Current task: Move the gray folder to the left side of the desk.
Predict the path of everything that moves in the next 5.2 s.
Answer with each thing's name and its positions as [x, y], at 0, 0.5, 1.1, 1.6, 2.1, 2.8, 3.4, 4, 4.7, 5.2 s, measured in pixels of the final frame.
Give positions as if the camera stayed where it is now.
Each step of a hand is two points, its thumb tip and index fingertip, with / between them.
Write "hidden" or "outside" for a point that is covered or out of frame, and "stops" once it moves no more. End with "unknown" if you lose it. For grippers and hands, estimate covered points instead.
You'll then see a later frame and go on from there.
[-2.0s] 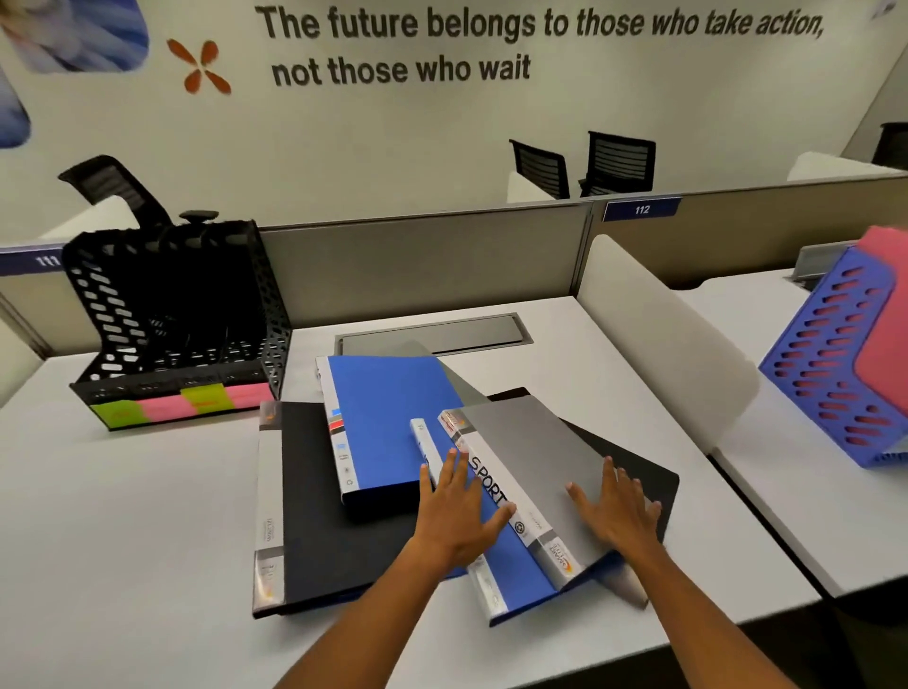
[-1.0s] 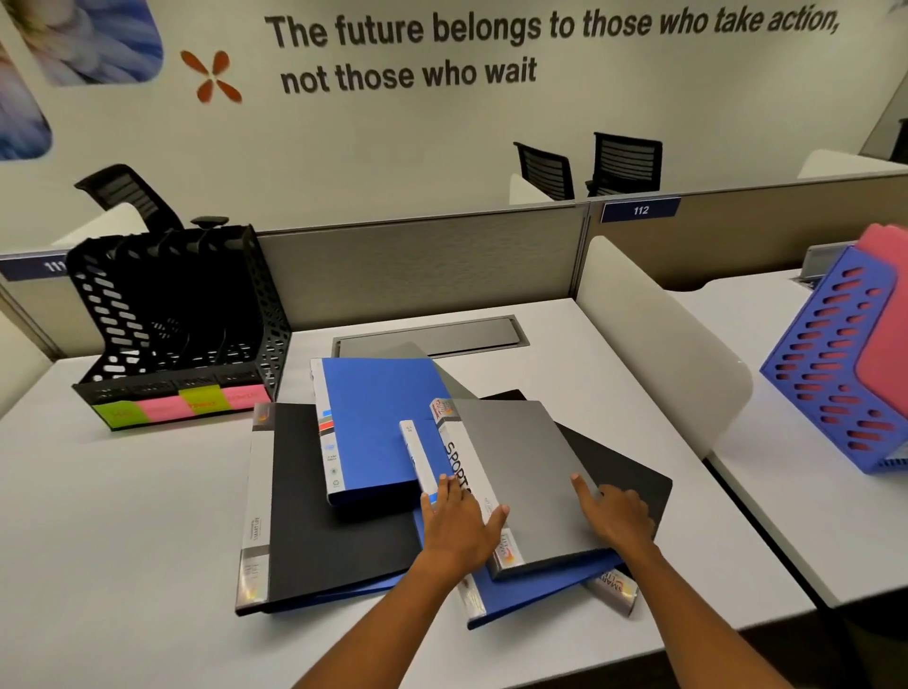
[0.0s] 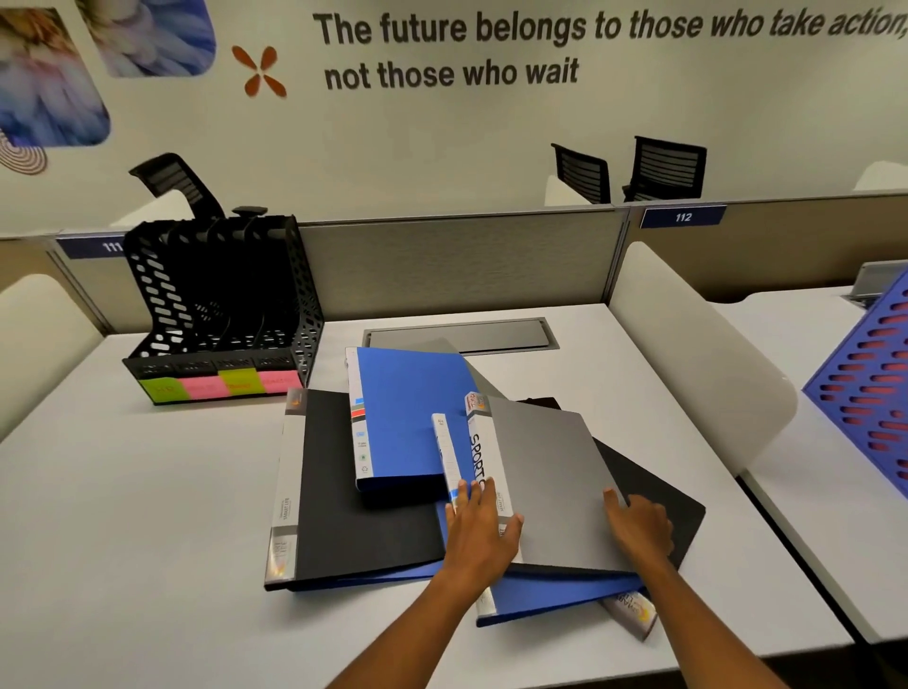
gray SPORTS folder: [550, 483] [552, 479] [492, 474] [403, 474] [224, 535] [56, 558] [18, 568] outside outside outside
left hand: [518, 510]/[487, 473] [501, 494]/[474, 466] [434, 477]/[426, 484] [332, 496]/[320, 492] [89, 597]/[89, 591] outside outside outside outside outside/[2, 530]
right hand: [609, 492]/[630, 501] [612, 484]/[612, 486] [557, 475]/[555, 476] [474, 486]/[471, 490] [310, 544]/[313, 539] [129, 558]/[149, 536] [68, 572]/[88, 554] outside outside/[43, 554] [37, 600]/[94, 538]

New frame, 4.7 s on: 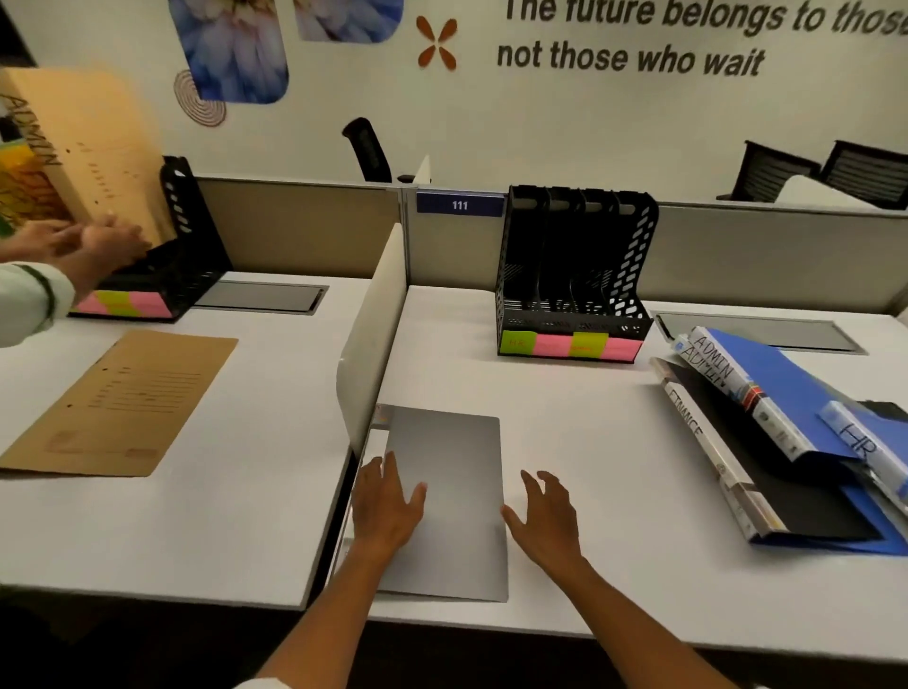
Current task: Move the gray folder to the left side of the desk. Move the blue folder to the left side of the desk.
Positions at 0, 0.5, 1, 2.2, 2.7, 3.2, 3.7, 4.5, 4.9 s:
blue HR folder: [877, 448] [877, 448] [877, 448] outside outside outside outside [637, 479] [612, 501]
left hand: [421, 479]/[386, 450] [550, 487]/[514, 444] [754, 507]/[707, 452] outside outside outside [841, 452]/[813, 463] [558, 475]/[555, 483] [539, 493]/[540, 502]
right hand: [505, 504]/[527, 471] [603, 509]/[641, 465] [797, 532]/[850, 490] outside outside outside outside [698, 512]/[713, 499] [674, 541]/[690, 516]

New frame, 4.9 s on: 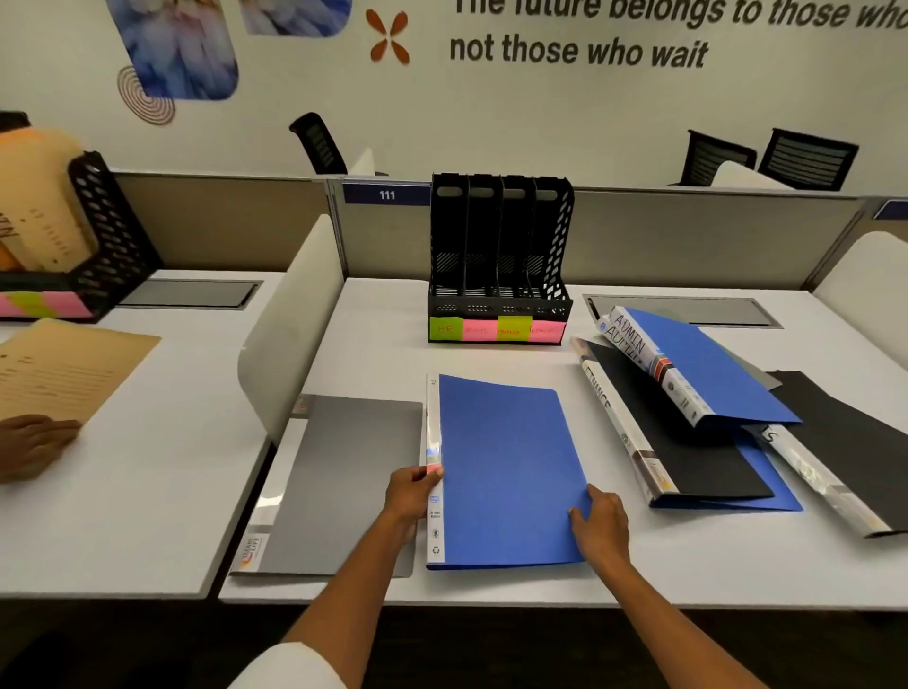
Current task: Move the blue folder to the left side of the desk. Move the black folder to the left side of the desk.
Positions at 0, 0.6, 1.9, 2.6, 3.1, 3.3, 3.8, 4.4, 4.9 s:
blue ADMIN folder: [698, 367] [698, 367] [731, 363] [735, 361] [720, 321] [687, 318] [680, 327] [691, 325] [690, 360]
black FINANCE folder: [670, 440] [670, 440] [670, 440] [670, 440] [752, 424] [738, 426] [720, 432] [791, 391] [776, 367]
black SPORTS folder: [837, 443] [837, 443] [837, 443] [837, 443] [837, 443] [837, 443] [851, 457] [892, 447] outside
gray ADMIN folder: [752, 369] [752, 369] [752, 369] [752, 369] [752, 369] [738, 369] [723, 354] [758, 337] [777, 325]
blue HR folder: [766, 480] [766, 480] [766, 480] [766, 480] [789, 464] [785, 459] [768, 463] [814, 448] [836, 434]
left hand: [442, 470]/[445, 478] [447, 475]/[429, 459] [715, 389]/[673, 387] [719, 384]/[703, 395] [696, 351]/[684, 354] [665, 346]/[654, 350] [652, 355]/[642, 359] [663, 351]/[654, 354] [659, 382]/[653, 385]
right hand: [573, 508]/[591, 484] [576, 522]/[584, 495] [800, 450]/[806, 433] [781, 438]/[785, 422] [686, 453]/[683, 429] [642, 477]/[642, 432] [656, 487]/[637, 456] [748, 447]/[723, 415] [782, 434]/[763, 408]

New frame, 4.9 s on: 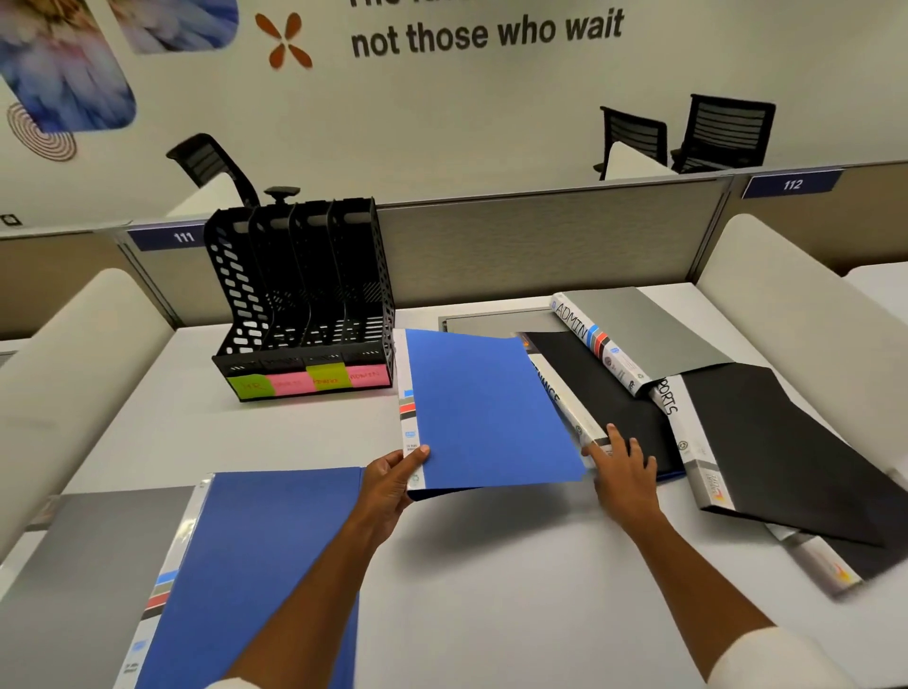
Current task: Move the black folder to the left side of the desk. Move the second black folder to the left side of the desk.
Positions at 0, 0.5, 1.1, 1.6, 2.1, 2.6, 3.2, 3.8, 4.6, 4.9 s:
blue ADMIN folder: [485, 409] [486, 444] [478, 516] [468, 546] [462, 558] [449, 555] stops
black FINANCE folder: [603, 398] [597, 408] [597, 408] [597, 408] [597, 408] [597, 408] [597, 408] [598, 402] [529, 348] [518, 382]
blue HR folder: [667, 475] hidden hidden hidden hidden hidden hidden hidden [609, 402] [609, 402]
left hand: [427, 451]/[430, 450] [421, 496]/[424, 491] [408, 582]/[402, 574] [395, 623]/[379, 612] [377, 589]/[346, 629] [419, 509]/[426, 537] [580, 432]/[579, 457] [605, 429]/[594, 440] [499, 369]/[502, 379] [483, 406]/[488, 414]
right hand: [604, 482]/[588, 450] [573, 459]/[571, 458] [543, 555]/[561, 536] [535, 587]/[557, 569] [532, 605]/[554, 587] [589, 575]/[611, 557] [659, 499]/[671, 482] [643, 489]/[660, 465] [639, 468]/[647, 446] [641, 474]/[649, 451]

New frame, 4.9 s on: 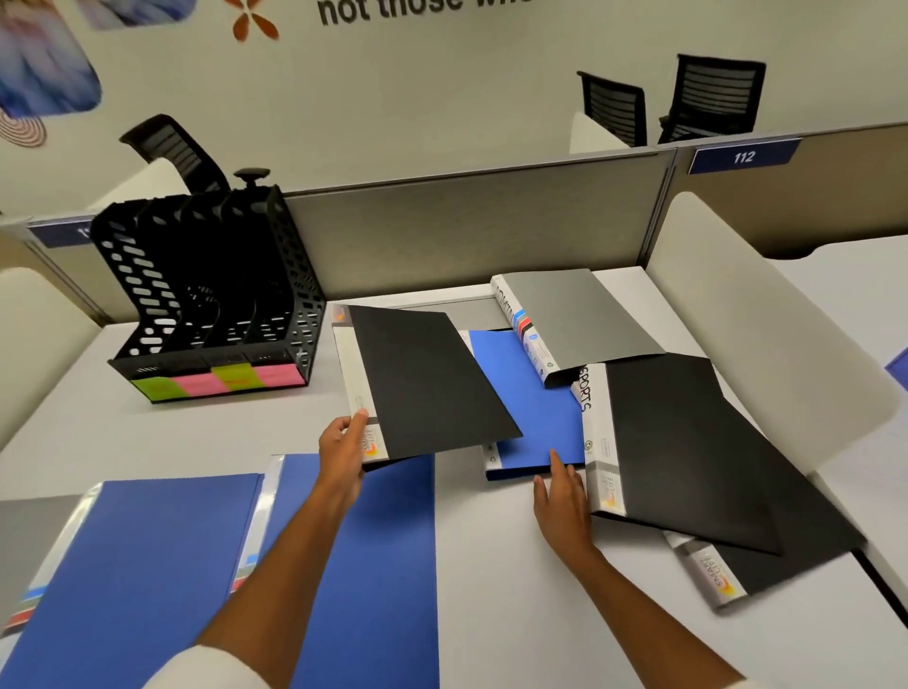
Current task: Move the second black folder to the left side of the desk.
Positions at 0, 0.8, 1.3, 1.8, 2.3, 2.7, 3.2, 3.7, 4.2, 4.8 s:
black FINANCE folder: [418, 384] [415, 512] [470, 553] [526, 537] [534, 533] [526, 537] stops
black SPORTS folder: [670, 448] [670, 448] [670, 448] [670, 448] [670, 448] [670, 448] [670, 448] [668, 444] [656, 460] [591, 544]
left hand: [364, 413]/[369, 422] [321, 599]/[329, 609] [374, 653]/[382, 656] [452, 621]/[450, 599] [464, 606]/[439, 561] [472, 598]/[441, 556] [539, 548]/[511, 518] [541, 555]/[520, 535] [522, 595]/[504, 575] outside
right hand: [541, 480]/[556, 454] [506, 576]/[509, 556] [567, 653]/[572, 627] [620, 653]/[628, 616] [615, 648]/[635, 609] [627, 644]/[647, 615] [640, 536]/[639, 538] [632, 499]/[616, 501] [612, 523]/[608, 511] [513, 650]/[523, 616]

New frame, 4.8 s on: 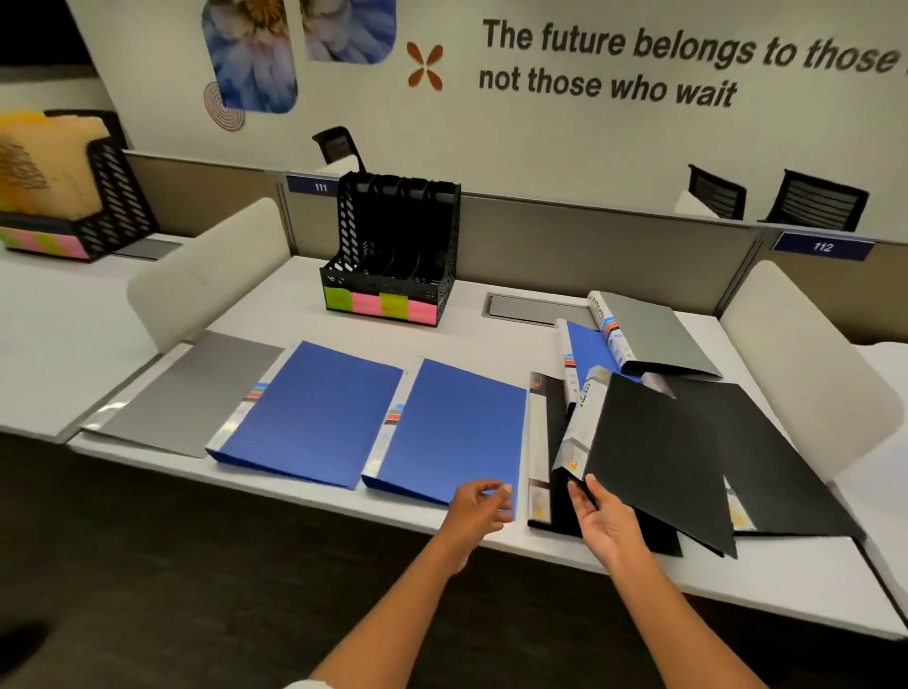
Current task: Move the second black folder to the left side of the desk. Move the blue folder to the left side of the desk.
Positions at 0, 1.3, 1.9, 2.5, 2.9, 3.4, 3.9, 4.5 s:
black SPORTS folder: [645, 455] [256, 333] [242, 346] [212, 378] [197, 391] [205, 390] [207, 388] [210, 381]
left hand: [509, 487]/[506, 486] [194, 365]/[198, 364] [167, 364]/[175, 358] [133, 382]/[136, 373] [111, 390]/[117, 379] [110, 402]/[119, 385] [129, 399]/[125, 378] [196, 389]/[195, 356]
right hand: [586, 478]/[591, 473] [200, 387]/[214, 384] [266, 374]/[283, 370] [214, 412]/[232, 407] [179, 437]/[204, 427] [180, 441]/[208, 428] [167, 435]/[204, 423] [218, 409]/[256, 381]

